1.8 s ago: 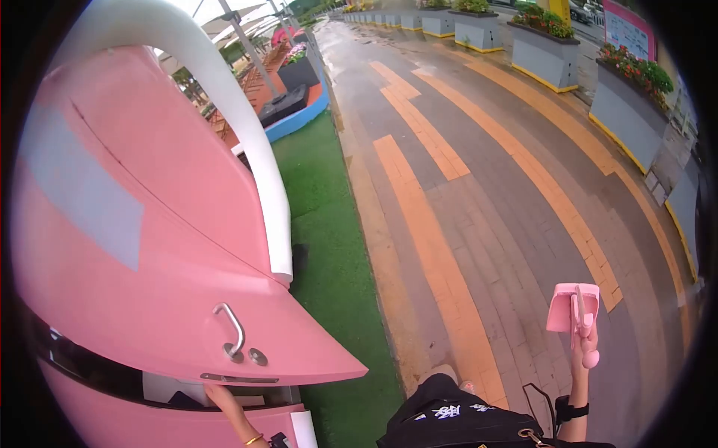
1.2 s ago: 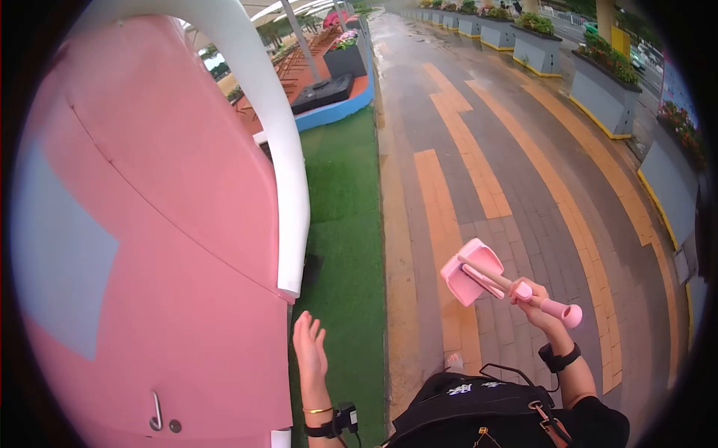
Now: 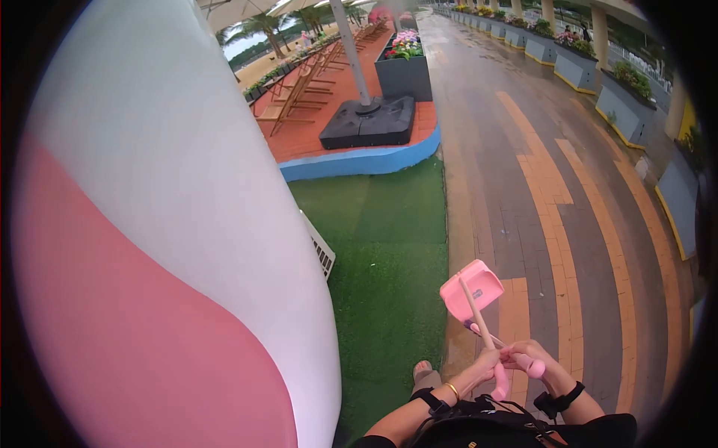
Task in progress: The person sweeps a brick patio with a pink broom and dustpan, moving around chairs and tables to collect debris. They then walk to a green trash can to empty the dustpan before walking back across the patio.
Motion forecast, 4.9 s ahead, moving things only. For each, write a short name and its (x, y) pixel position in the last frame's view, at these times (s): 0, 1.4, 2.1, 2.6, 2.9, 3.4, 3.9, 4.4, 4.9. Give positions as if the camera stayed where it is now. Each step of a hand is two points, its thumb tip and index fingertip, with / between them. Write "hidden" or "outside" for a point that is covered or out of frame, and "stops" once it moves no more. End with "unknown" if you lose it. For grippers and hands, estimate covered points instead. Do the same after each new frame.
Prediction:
pink long-handled dustpan: (471, 291) (262, 127) (235, 137) (218, 115) (217, 118) (213, 121) (223, 125) (219, 119) (214, 118)
pink broom with purple bristles: (499, 345) (331, 131) (270, 122) (241, 105) (237, 107) (231, 111) (229, 116) stops
left hand: (506, 351)/(512, 349) (259, 143)/(261, 143) (232, 141)/(232, 140) (211, 122)/(211, 121) (209, 123)/(209, 123) (208, 123)/(209, 123) (215, 129)/(216, 129) (203, 123)/(206, 125) (204, 122)/(206, 123)
right hand: (514, 351)/(506, 352) (353, 140)/(358, 140) (279, 119)/(281, 119) (248, 100)/(248, 102) (241, 104)/(242, 104) (234, 108)/(235, 108) (230, 115)/(232, 115) stops

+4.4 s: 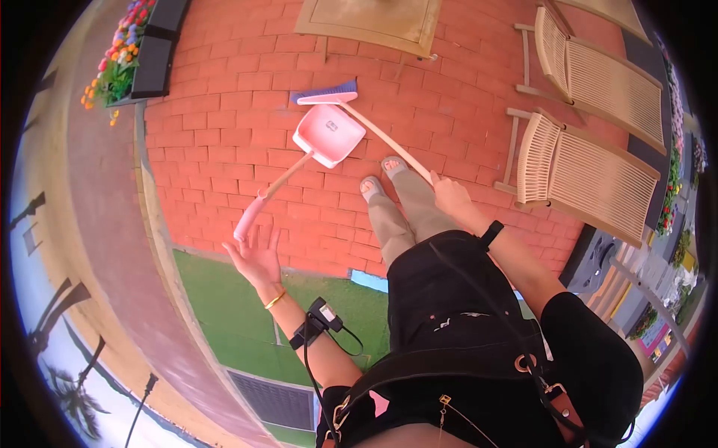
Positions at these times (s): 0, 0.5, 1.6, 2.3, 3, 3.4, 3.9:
pink long-handled dustpan: (326, 137) (288, 150) (172, 98) hidden hidden hidden hidden
pink broom with purple bristles: (384, 137) (382, 137) (266, 18) outside outside outside outside
left hand: (232, 238)/(248, 219) (235, 229)/(250, 214) (106, 203)/(115, 194) unknown
right hand: (444, 193)/(437, 172) (435, 194)/(431, 181) (341, 86)/(331, 77) outside outside outside unknown

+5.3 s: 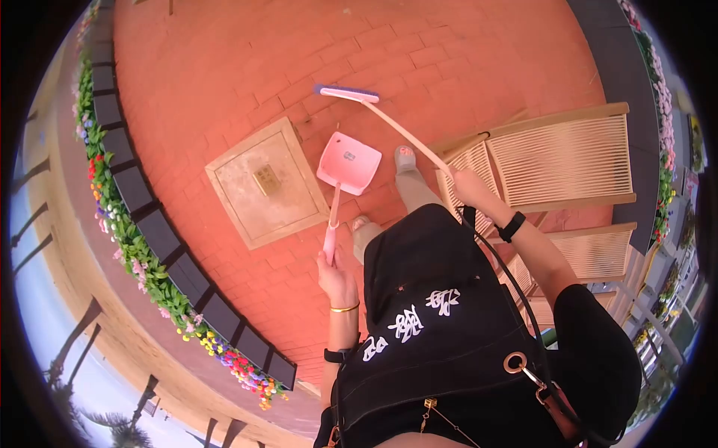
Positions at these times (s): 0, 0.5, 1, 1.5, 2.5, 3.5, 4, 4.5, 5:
pink long-handled dustpan: (348, 166) (338, 156) (397, 101) outside outside outside outside outside outside
pink broom with purple bristles: (406, 133) (386, 155) (467, 114) (516, 101) outside outside outside outside outside
left hand: (319, 253)/(328, 243) (307, 232)/(316, 219) (329, 159)/(343, 147) outside outside outside outside outside outside
right hand: (455, 183)/(454, 174) (446, 179)/(440, 178) (502, 176)/(495, 166) (512, 152)/(509, 154) (529, 3)/(526, 4) outside (491, 4)/(486, 3) outside outside

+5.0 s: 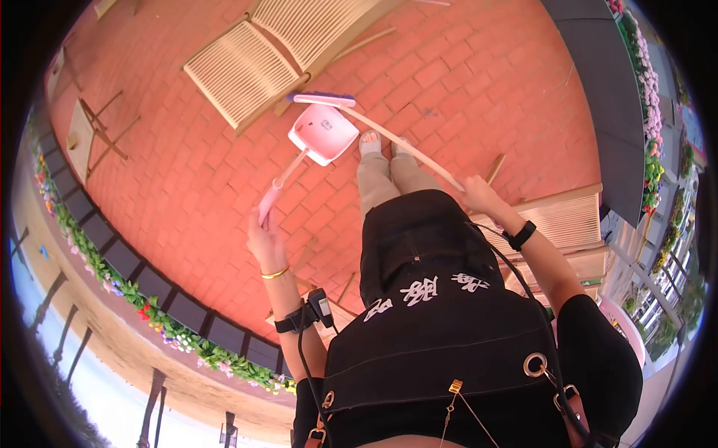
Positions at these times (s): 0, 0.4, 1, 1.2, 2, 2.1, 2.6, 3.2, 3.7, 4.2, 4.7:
pink long-handled dustpan: (322, 136) (319, 136) (316, 142) (313, 148) (318, 150) (318, 149) (307, 160) (364, 149) (540, 78) (613, 69) (640, 95)
pink broom with purple bristles: (395, 140) (396, 153) (388, 141) (383, 164) (398, 151) (402, 147) (376, 164) (461, 142) (560, 165) (609, 147) (626, 146)
left hand: (254, 209)/(261, 205) (259, 198)/(264, 198) (258, 227)/(266, 221) (256, 215)/(264, 210) (258, 214)/(267, 207) (256, 227)/(263, 219) (255, 220)/(261, 215) (314, 187)/(320, 183) (514, 21)/(512, 30) (607, 17)/(603, 21) (642, 63)/(640, 68)
right hand: (461, 190)/(452, 177) (456, 194)/(447, 186) (444, 185)/(440, 180) (439, 201)/(430, 194) (451, 189)/(444, 182) (451, 186)/(446, 179) (432, 195)/(427, 194) (497, 195)/(491, 191) (552, 202)/(547, 205) (602, 164)/(601, 165) (623, 150)/(622, 150)

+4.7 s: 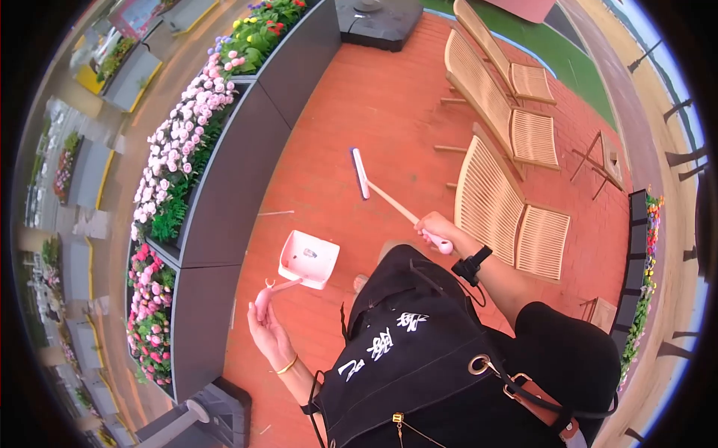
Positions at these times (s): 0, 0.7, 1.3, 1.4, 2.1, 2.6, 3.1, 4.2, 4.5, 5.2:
pink long-handled dustpan: (307, 261) (306, 70) (311, 67) (311, 66) (306, 67) (301, 69) (284, 101) (273, 290) (277, 308) (264, 366)
pink broom with purple bristles: (393, 203) (369, 74) (356, 75) (355, 73) (345, 81) (343, 72) (343, 90) (254, 204) (232, 245) (228, 312)
left hand: (249, 306)/(258, 297) (271, 89)/(282, 89) (274, 77)/(287, 75) (272, 77)/(286, 76) (275, 79)/(286, 79) (277, 80)/(283, 82) (269, 147)/(273, 146) (303, 335)/(301, 327) (312, 371)/(312, 365) (317, 414)/(318, 408)
right hand: (417, 227)/(420, 232) (388, 88)/(390, 91) (388, 82)/(388, 84) (381, 84)/(382, 85) (376, 86)/(376, 87) (373, 76)/(374, 79) (377, 88)/(377, 90) (282, 178)/(284, 178) (251, 220)/(254, 219) (229, 289)/(233, 286)

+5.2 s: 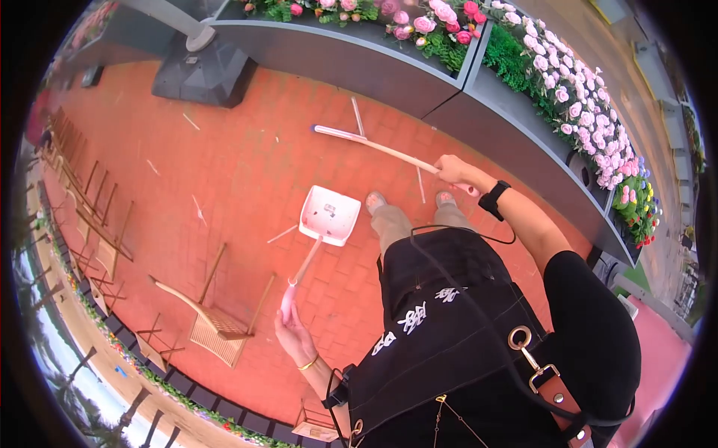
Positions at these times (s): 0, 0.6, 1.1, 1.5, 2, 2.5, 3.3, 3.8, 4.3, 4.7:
pink long-handled dustpan: (329, 217) (287, 205) (337, 223) (381, 226) (369, 248) (346, 264) (358, 289) (347, 317) (302, 332) (273, 325)
pink broom with purple bristles: (398, 155) (416, 168) (465, 191) (493, 224) (423, 258) (417, 251) (453, 290) (452, 328) (365, 323) (290, 276)
thin pale drinking straw: (421, 185) (421, 185) (408, 184) (440, 214) hidden hidden hidden hidden hidden hidden
thin pale drinking straw: (358, 116) (381, 145) (410, 185) (434, 213) hidden hidden hidden hidden hidden hidden
left hand: (277, 311)/(283, 306) (257, 304)/(265, 300) (296, 301)/(302, 299) (327, 274)/(329, 275) (317, 270)/(318, 270) (303, 296)/(305, 296) (299, 330)/(303, 325) (295, 351)/(299, 345) (263, 362)/(267, 357) (268, 362)/(270, 355)
right hand: (438, 174)/(437, 175) (459, 194)/(460, 189) (503, 226)/(502, 221) (513, 267)/(513, 263) (456, 285)/(457, 288) (436, 283)/(437, 283) (463, 321)/(464, 318) (452, 349)/(452, 350) (391, 351)/(392, 351) (328, 294)/(332, 291)

